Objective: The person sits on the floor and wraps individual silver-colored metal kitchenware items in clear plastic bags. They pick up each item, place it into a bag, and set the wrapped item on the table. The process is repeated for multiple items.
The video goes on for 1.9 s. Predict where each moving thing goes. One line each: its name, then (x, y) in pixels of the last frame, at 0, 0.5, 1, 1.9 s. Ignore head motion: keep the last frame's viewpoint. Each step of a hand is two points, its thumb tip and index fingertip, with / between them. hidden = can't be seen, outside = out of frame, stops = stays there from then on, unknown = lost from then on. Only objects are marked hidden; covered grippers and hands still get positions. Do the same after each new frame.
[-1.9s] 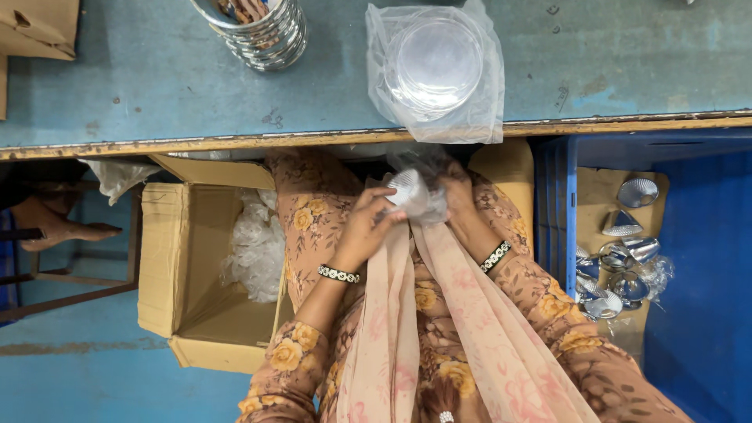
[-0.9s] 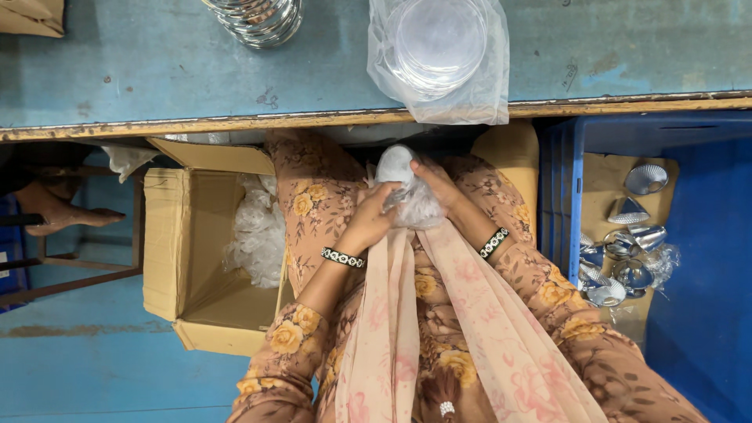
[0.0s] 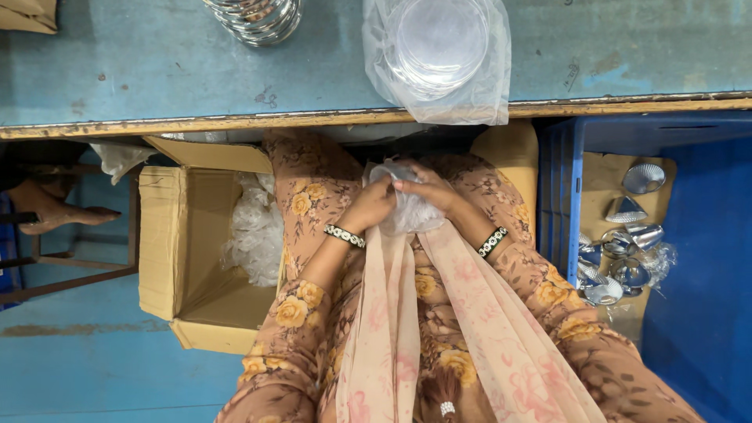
shiny metal cone: (394, 183) (396, 177) (400, 172) (321, 154)
crumpled clear plastic bags: (411, 208) (408, 197) (409, 192) (409, 168)
left hand: (395, 192)/(396, 187) (378, 183)/(385, 172) (399, 189)/(401, 180) (281, 188)/(292, 172)
right hand: (397, 183)/(391, 165) (407, 165)/(403, 155) (416, 153)/(409, 162) (441, 143)/(433, 144)

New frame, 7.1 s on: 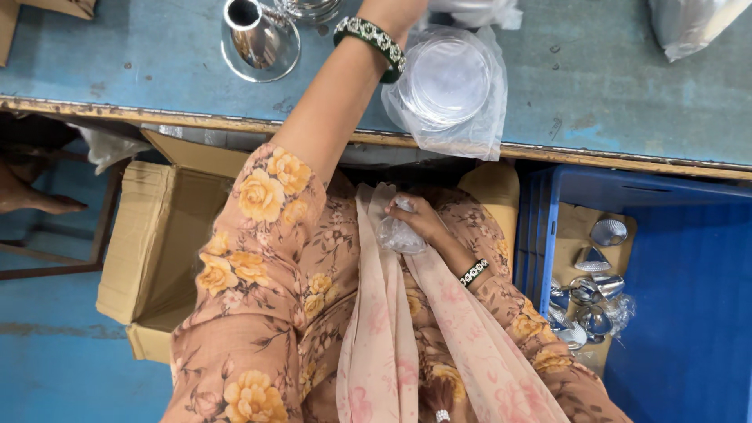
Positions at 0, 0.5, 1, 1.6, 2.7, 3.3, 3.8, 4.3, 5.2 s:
shiny metal cone: (458, 9) (430, 49) (404, 86) (395, 204) (388, 208) (389, 216) (381, 209) (388, 198) (292, 75)
crumpled clear plastic bags: (402, 229) (400, 231) (404, 225) (425, 232) (416, 191) (417, 192) (418, 191) (431, 184) (406, 202)
clear plastic bag: (476, 12) (440, 52) (409, 86) (401, 208) (390, 213) (390, 225) (385, 221) (394, 206) (400, 197)
right hand: (387, 211)/(390, 213) (388, 211)/(391, 212) (394, 204)/(392, 206) (414, 187)/(397, 191) (404, 190)/(405, 191) (412, 181)/(409, 178) (400, 193)/(402, 189) (416, 182)/(418, 180) (427, 172)/(417, 180)

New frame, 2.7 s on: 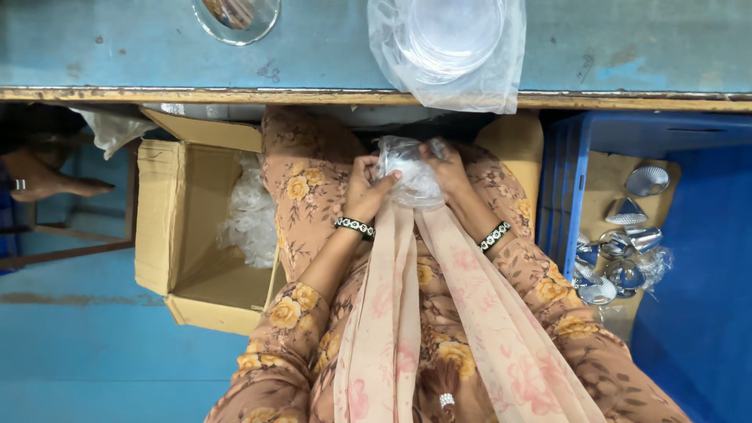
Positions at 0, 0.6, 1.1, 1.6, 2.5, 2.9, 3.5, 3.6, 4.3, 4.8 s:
shiny metal cone: (407, 172) (408, 181) (398, 174) (405, 162) (282, 34) outside outside stops
shiny metal cone: hidden hidden hidden hidden outside outside outside outside (470, 151) (417, 170)
crumpled clear plastic bags: (435, 153) (436, 154) (437, 154) (451, 145) (424, 166) (421, 166) (407, 186) (408, 184) (422, 192) (433, 197)
clear plastic bag: (410, 176) (410, 189) (404, 185) (414, 169) (420, 159) (418, 157) (400, 182) (401, 181) hidden hidden
clear plastic bag: hidden hidden hidden hidden outside outside outside outside (465, 153) (419, 169)
left hand: (398, 174)/(385, 163) (411, 183)/(412, 173) (389, 160)/(392, 155) (395, 168)/(394, 163) (243, 80)/(243, 70) (199, 7)/outside outside outside (449, 176)/(446, 158) (422, 186)/(414, 169)
right hand: (422, 152)/(423, 153) (430, 142)/(427, 139) (417, 156)/(420, 152) (434, 143)/(437, 141) (447, 132)/(436, 141) (441, 136)/(435, 142) (409, 176)/(409, 161) (410, 175)/(413, 163) (428, 145)/(412, 147) (425, 151)/(408, 149)

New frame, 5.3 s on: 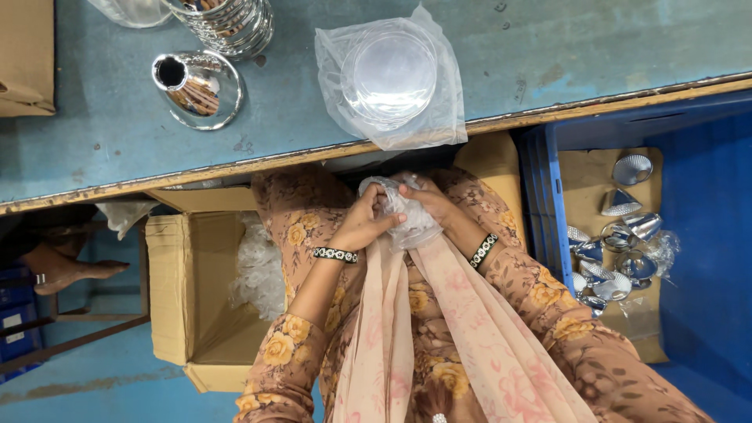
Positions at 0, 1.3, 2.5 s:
shiny metal cone: (397, 206) (394, 191) (385, 182)
clear plastic bag: (401, 209) (394, 199) (392, 191)
left hand: (403, 219)/(392, 197) (385, 206)/(375, 201) (372, 210)/(368, 198)
right hand: (402, 190)/(393, 183) (405, 176)/(406, 178) (414, 184)/(405, 173)

